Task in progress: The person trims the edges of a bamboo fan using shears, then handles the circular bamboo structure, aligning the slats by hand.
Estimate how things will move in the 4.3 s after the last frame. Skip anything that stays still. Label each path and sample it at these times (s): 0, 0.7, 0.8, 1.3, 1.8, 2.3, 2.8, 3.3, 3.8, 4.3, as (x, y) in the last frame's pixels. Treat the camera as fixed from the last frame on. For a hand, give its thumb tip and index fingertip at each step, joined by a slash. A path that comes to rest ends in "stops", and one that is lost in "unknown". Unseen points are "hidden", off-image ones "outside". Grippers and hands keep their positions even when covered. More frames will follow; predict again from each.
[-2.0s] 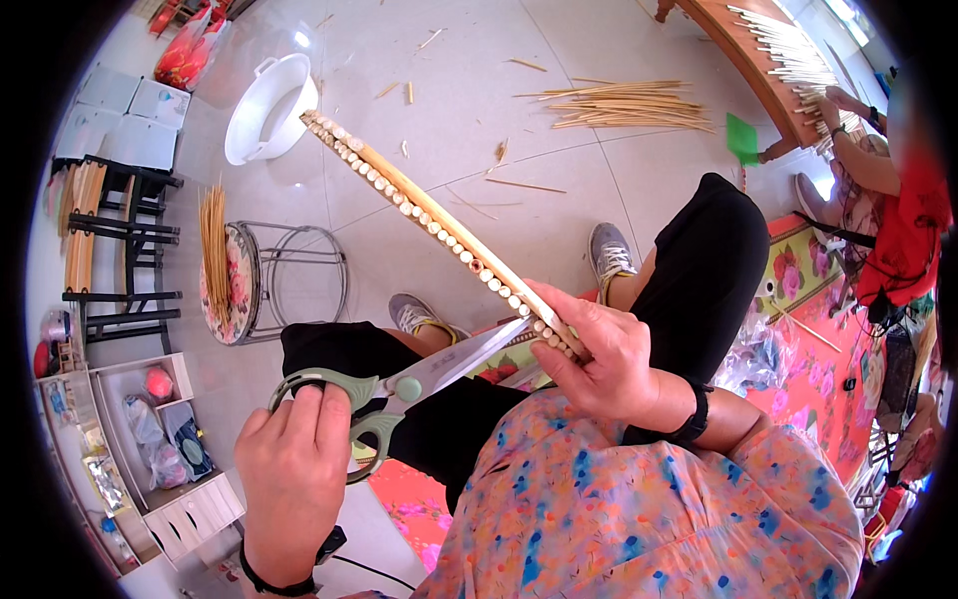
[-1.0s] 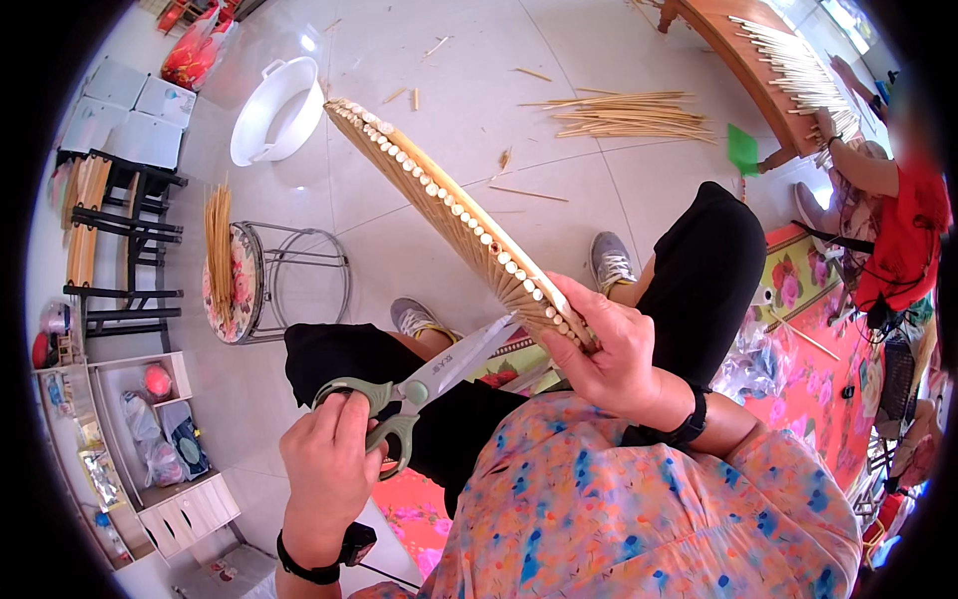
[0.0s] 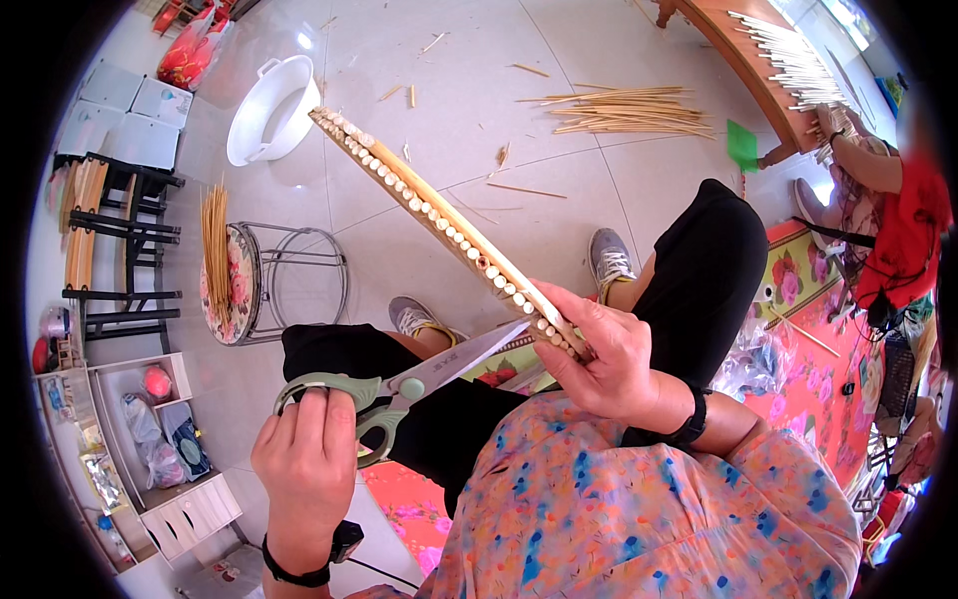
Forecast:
round bamboo slat mat: (446, 235) (436, 244) (437, 243) (446, 235) (447, 233) (498, 197) (518, 190) (504, 190) (504, 195) (496, 211)
green-handled scissors: (403, 391) (403, 400) (406, 398) (387, 405) (418, 376) (235, 417) hidden hidden hidden hidden
left hand: (346, 437)/(334, 395) (352, 453)/(348, 407) (355, 452)/(352, 406) (361, 446)/(346, 418) (385, 433)/(374, 397) (290, 418)/(265, 401) (407, 433)/(396, 427) (457, 432)/(444, 427) (384, 405)/(364, 397) (319, 357)/(264, 315)
right hand: (536, 342)/(538, 284) (530, 350)/(529, 293) (530, 350)/(529, 293) (536, 342)/(540, 278) (550, 324)/(550, 266) (594, 243)/(599, 187) (619, 194)/(623, 154) (613, 205)/(620, 159) (591, 221)/(606, 171) (555, 247)/(579, 190)

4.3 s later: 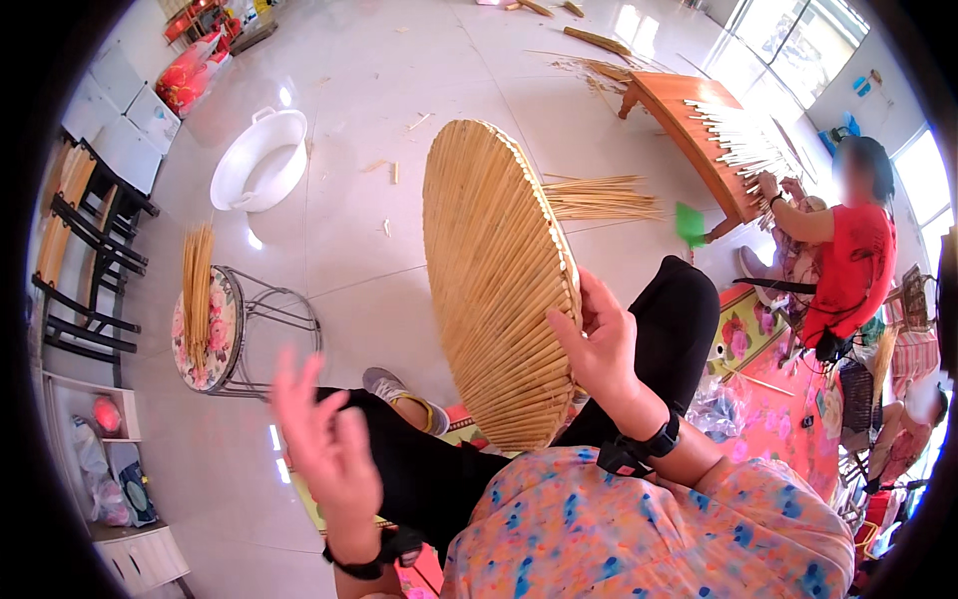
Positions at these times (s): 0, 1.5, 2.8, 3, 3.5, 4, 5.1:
round bamboo slat mat: (498, 285) (294, 278) (362, 284) (356, 287) (363, 284) (375, 287) (387, 295)
left hand: (338, 406)/(283, 359) (232, 513)/(184, 442) (214, 505)/(203, 473) (210, 505)/(201, 472) (203, 500)/(201, 462) (197, 493)/(202, 452) (204, 468)/(212, 438)
right hand: (549, 315)/(568, 268) (559, 249)/(566, 238) (600, 274)/(569, 264) (583, 293)/(575, 268) (607, 267)/(579, 266) (615, 239)/(574, 252) (584, 298)/(558, 309)

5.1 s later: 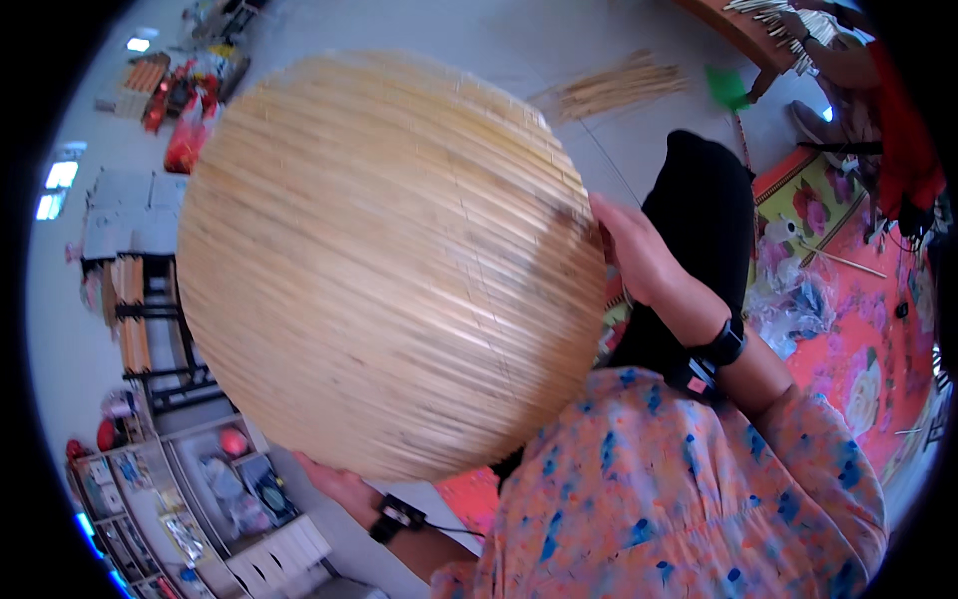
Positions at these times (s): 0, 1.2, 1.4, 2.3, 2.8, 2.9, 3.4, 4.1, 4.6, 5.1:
round bamboo slat mat: (392, 265) (392, 267) (351, 241) (276, 210) (321, 250) (320, 252) (319, 233) (317, 197) (408, 183) (423, 175)
left hand: (296, 452)/(302, 425) (259, 411)/(269, 388) (259, 422)/(267, 397) (273, 480)/(268, 443) (242, 488)/(250, 416) (242, 492)/(249, 418) (237, 497)/(238, 422) (253, 479)/(264, 455) (266, 572)/(282, 488) outside/(286, 512)
right hand: (587, 206)/(569, 224) (599, 83)/(568, 98) (615, 111)/(587, 121) (613, 95)/(590, 99) (617, 74)/(597, 84) (619, 74)/(595, 83) (614, 79)/(596, 83) (609, 94)/(587, 97) (607, 119)/(580, 130) (605, 128)/(576, 139)

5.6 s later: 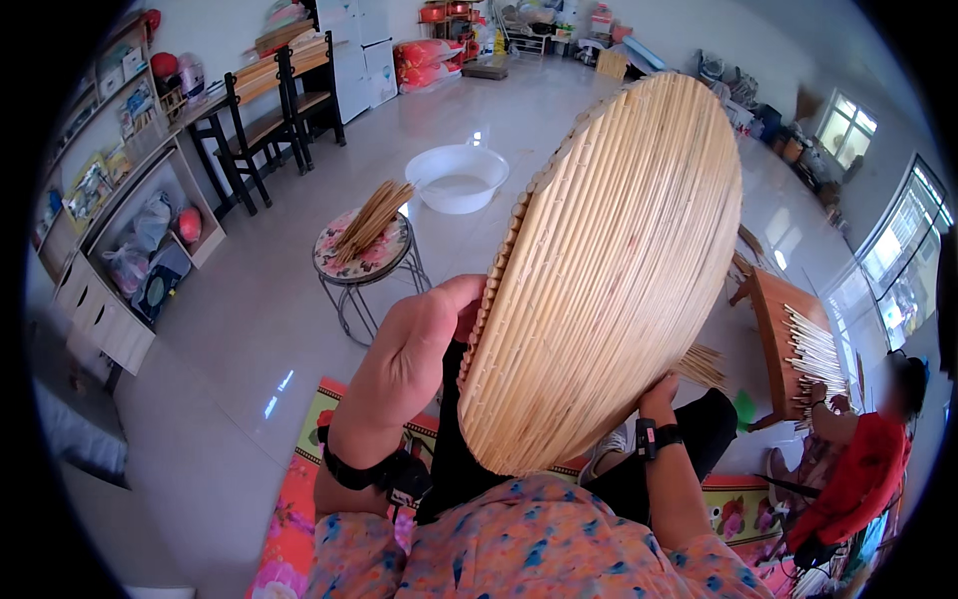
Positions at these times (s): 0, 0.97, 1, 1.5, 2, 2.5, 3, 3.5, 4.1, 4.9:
round bamboo slat mat: (603, 279) (567, 216) (567, 218) (552, 209) (552, 214) (565, 222) (567, 220) (567, 216) (569, 216) (518, 149)
left hand: (441, 287)/(507, 291) (290, 256)/(313, 243) (288, 256)/(311, 243) (282, 268)/(309, 251) (290, 272)/(313, 256) (301, 261)/(326, 249) (304, 261)/(328, 247) (305, 268)/(329, 253) (300, 267)/(324, 252) (373, 163)/(384, 168)
right hand: (671, 367)/(656, 354) (703, 362)/(681, 341) (705, 362)/(683, 340) (712, 353)/(698, 331) (721, 345)/(710, 336) (762, 304)/(732, 297) (757, 295)/(732, 294) (760, 300)/(737, 295) (768, 302)/(742, 290) (801, 363)/(811, 337)

